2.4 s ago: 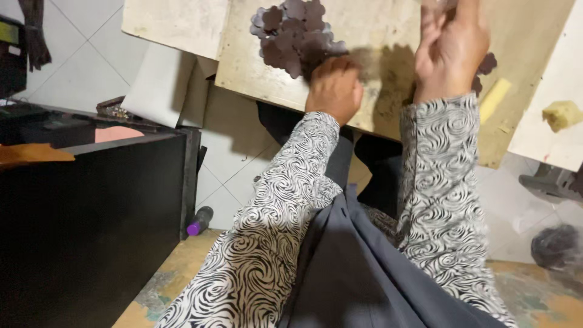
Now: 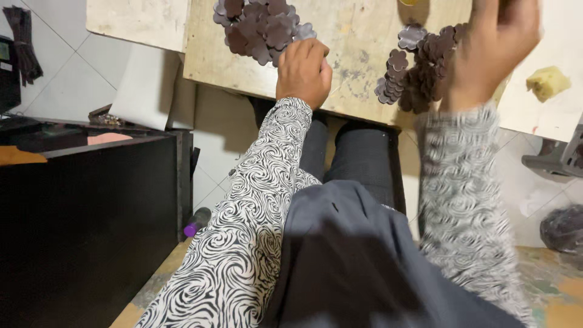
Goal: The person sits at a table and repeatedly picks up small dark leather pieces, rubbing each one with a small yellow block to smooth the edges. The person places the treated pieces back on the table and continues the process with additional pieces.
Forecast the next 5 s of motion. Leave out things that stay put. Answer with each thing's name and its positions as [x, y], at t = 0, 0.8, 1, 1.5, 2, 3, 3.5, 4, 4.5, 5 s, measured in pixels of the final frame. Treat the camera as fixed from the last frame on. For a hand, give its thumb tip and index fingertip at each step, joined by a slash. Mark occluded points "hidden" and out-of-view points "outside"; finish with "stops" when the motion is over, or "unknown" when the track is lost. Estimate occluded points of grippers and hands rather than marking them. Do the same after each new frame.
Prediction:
dark brown leather flower piece: [397, 61] [397, 61] [397, 61] [376, 59] [331, 108] [335, 128] [337, 142] [340, 140] [336, 139] [339, 144]
small yellow sponge block: hidden [378, 121] [377, 121] [382, 121] [367, 113] [365, 126] [363, 136] [343, 153] [350, 150] [364, 141]
left hand: [324, 58]/[327, 47] [372, 55]/[362, 40] [401, 59]/[388, 36] [379, 51]/[373, 40] [338, 101]/[335, 100] [332, 142]/[347, 132] [326, 143]/[341, 134] [334, 141]/[345, 141] [329, 141]/[344, 135] [333, 144]/[347, 139]
right hand: [491, 0]/outside [379, 112]/[381, 99] [378, 109]/[380, 97] [384, 104]/[385, 90] [371, 106]/[372, 87] [347, 147]/[336, 136] [367, 152]/[361, 141] [352, 160]/[351, 160] [353, 158]/[351, 157] [357, 153]/[358, 149]

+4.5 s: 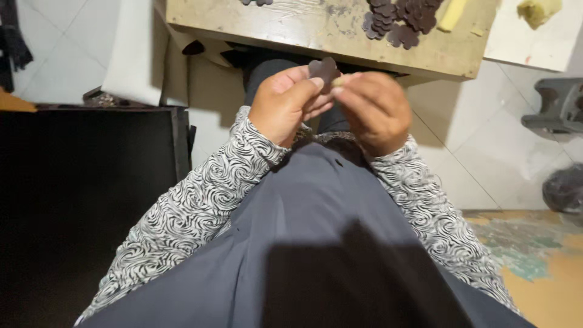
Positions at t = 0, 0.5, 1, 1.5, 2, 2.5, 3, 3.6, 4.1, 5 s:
dark brown leather flower piece: [323, 72] [328, 79] [327, 86] [323, 85] [323, 84] [326, 81] [328, 85] [330, 89] [324, 77] [321, 75]
small yellow sponge block: [339, 83] [351, 71] [337, 69] [332, 74] [331, 93] [336, 71] [322, 81] [348, 75] [332, 85] [325, 85]
left hand: [318, 81]/[333, 75] [322, 85]/[337, 80] [320, 93]/[334, 84] [319, 93]/[333, 81] [319, 97]/[315, 80] [324, 93]/[336, 85] [328, 99]/[338, 96] [326, 98]/[338, 83] [317, 84]/[335, 80] [309, 83]/[331, 73]
right hand: [343, 94]/[340, 88] [346, 88]/[345, 78] [345, 87]/[344, 73] [340, 92]/[336, 74] [337, 97]/[333, 85] [344, 87]/[342, 75] [340, 95]/[337, 80] [352, 86]/[349, 69] [340, 98]/[337, 83] [334, 99]/[331, 86]

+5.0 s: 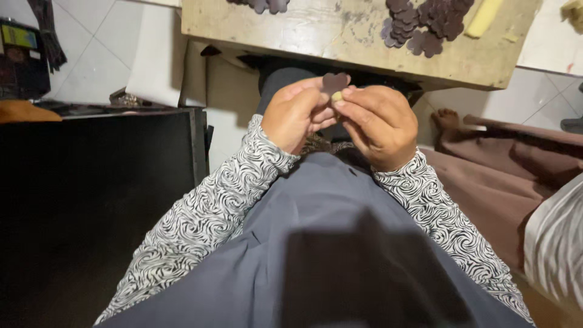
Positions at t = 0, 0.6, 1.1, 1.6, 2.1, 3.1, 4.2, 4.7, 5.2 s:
small yellow sponge block: [338, 97] [352, 91] [340, 87] [356, 84] [364, 82] [352, 77] [332, 98] [342, 87] [352, 75]
left hand: [322, 93]/[345, 83] [324, 95]/[343, 85] [330, 100]/[352, 89] [327, 95]/[346, 77] [335, 101]/[343, 70] [322, 102]/[339, 82] [320, 92]/[330, 73] [327, 96]/[334, 65] [317, 90]/[320, 57]
right hand: [348, 110]/[344, 98] [353, 109]/[351, 96] [356, 103]/[351, 86] [366, 99]/[361, 80] [367, 81]/[366, 69] [352, 96]/[347, 77] [349, 109]/[344, 95] [343, 95]/[338, 79] [355, 91]/[352, 71]

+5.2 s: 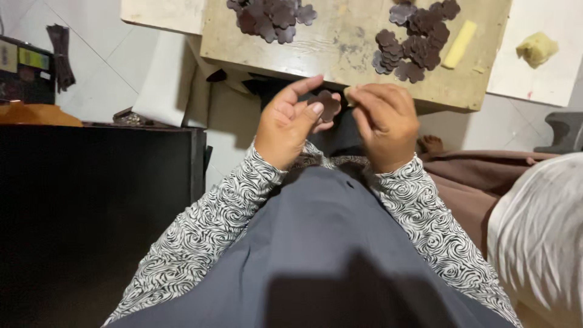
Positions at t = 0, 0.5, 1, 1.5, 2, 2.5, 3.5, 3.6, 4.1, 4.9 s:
small yellow sponge block: [349, 93] [324, 110] [327, 113] [350, 97] [327, 97] [346, 92] [333, 108] [355, 97] [337, 107] [347, 103]
left hand: [317, 106]/[321, 80] [318, 101]/[315, 72] [317, 103]/[315, 79] [316, 103]/[317, 80] [324, 107]/[336, 95] [321, 111]/[330, 98] [315, 102]/[325, 91] [313, 103]/[321, 94] [325, 120]/[306, 64] [322, 114]/[332, 103]
right hand: [352, 106]/[350, 89] [332, 123]/[331, 113] [336, 120]/[333, 113] [345, 112]/[345, 102] [342, 107]/[339, 96] [348, 105]/[346, 92] [346, 117]/[341, 105] [362, 106]/[359, 91] [339, 114]/[339, 99] [352, 105]/[355, 90]

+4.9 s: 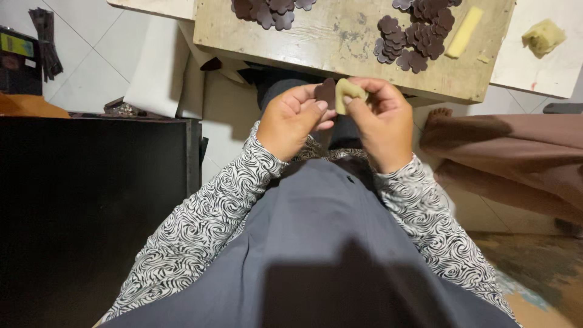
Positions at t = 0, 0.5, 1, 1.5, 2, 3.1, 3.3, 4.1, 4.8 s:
dark brown leather flower piece: [325, 93] [330, 107] [324, 108] [321, 97] [320, 101] [318, 110] [318, 100] hidden hidden
small yellow sponge block: [348, 94] [344, 91] [345, 88] [325, 104] [343, 92] [323, 109] [345, 103] [355, 105] [377, 100]
left hand: [322, 106]/[332, 94] [322, 115]/[333, 106] [319, 116]/[332, 105] [319, 110]/[331, 99] [312, 112]/[324, 103] [316, 115]/[322, 99] [312, 109]/[316, 96] [312, 67]/[296, 43] [381, 32]/outside
right hand: [353, 96]/[357, 81] [346, 102]/[343, 88] [348, 104]/[342, 90] [338, 109]/[337, 98] [344, 106]/[341, 92] [332, 115]/[326, 99] [353, 112]/[351, 98] [353, 100]/[355, 89] [377, 92]/[382, 82]

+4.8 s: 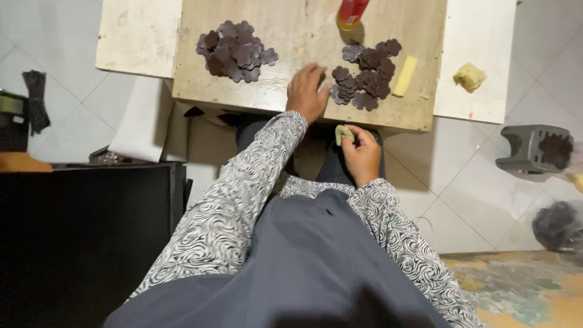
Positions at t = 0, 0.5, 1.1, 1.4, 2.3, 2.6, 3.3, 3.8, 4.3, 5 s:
small yellow sponge block: [343, 134] [342, 137] [283, 111] [243, 109] [246, 112] [253, 110] [248, 113] [249, 115] stops
left hand: [338, 78]/[332, 53] [345, 77]/[339, 50] [366, 189]/[379, 182] [358, 227]/[377, 223] [350, 224]/[368, 220] [356, 214]/[352, 202] [354, 203]/[343, 185] [353, 202]/[342, 183] [353, 203]/[344, 179] [354, 207]/[353, 192]
right hand: [342, 128]/[345, 119] [341, 135]/[343, 124] [290, 117]/[286, 107] [258, 116]/[251, 106] [259, 116]/[252, 109] [266, 115]/[257, 106] [263, 119]/[253, 108] [261, 123]/[253, 110] stops

